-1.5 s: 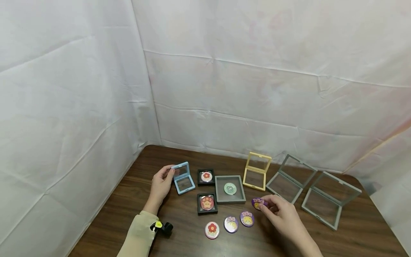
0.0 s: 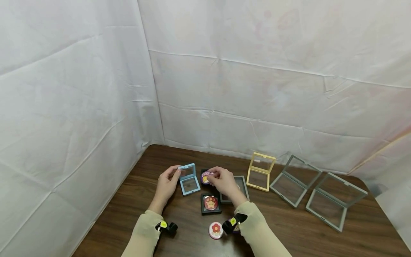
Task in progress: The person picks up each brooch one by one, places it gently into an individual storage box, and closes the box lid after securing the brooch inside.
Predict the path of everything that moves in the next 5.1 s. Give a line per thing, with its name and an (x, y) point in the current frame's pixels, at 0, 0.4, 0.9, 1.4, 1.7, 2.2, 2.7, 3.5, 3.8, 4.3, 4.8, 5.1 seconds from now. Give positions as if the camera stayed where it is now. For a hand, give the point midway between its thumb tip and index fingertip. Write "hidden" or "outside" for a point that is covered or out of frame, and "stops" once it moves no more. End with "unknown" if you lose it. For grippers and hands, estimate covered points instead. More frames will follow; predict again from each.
purple paw-print brooch: (207, 178) (199, 181) (194, 183) (192, 184) stops
left hand: (180, 170) (180, 170) (180, 170) (180, 171) (180, 171) (180, 171) (180, 171) (180, 171) (180, 171) (182, 177) stops
right hand: (207, 176) (199, 178) (193, 181) (190, 185) (190, 185) (190, 186) (189, 187) (190, 186) (196, 179) (194, 173) (194, 180) (194, 183)

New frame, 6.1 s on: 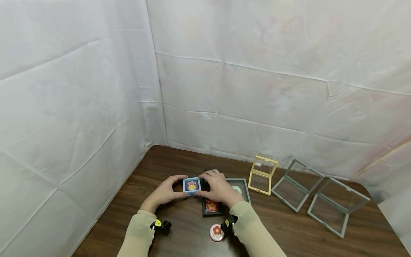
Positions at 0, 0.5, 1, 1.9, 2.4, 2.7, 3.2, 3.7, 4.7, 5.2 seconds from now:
right hand: (195, 186) (195, 185) (196, 185) (196, 185) (196, 185) (196, 185) (196, 185) (196, 185) (198, 186) (216, 184)

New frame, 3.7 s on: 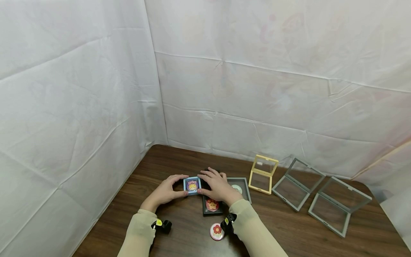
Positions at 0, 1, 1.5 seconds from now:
right hand: (196, 185) (199, 185) (216, 183)

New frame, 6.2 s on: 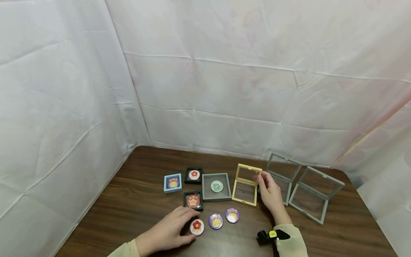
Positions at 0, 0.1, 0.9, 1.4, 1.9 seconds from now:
white brooch with red flower: (197, 227) (197, 227) (197, 228) (199, 223) (218, 193)
left hand: (196, 228) (196, 229) (198, 232) (199, 229) (218, 197)

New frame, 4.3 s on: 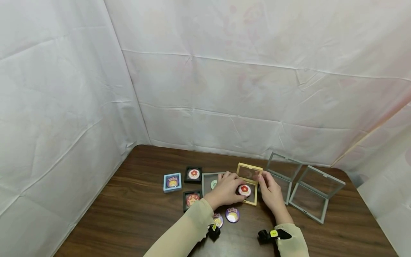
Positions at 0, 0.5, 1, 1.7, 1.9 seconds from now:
left hand: (246, 193) (246, 192) (245, 192) (243, 192) (238, 188)

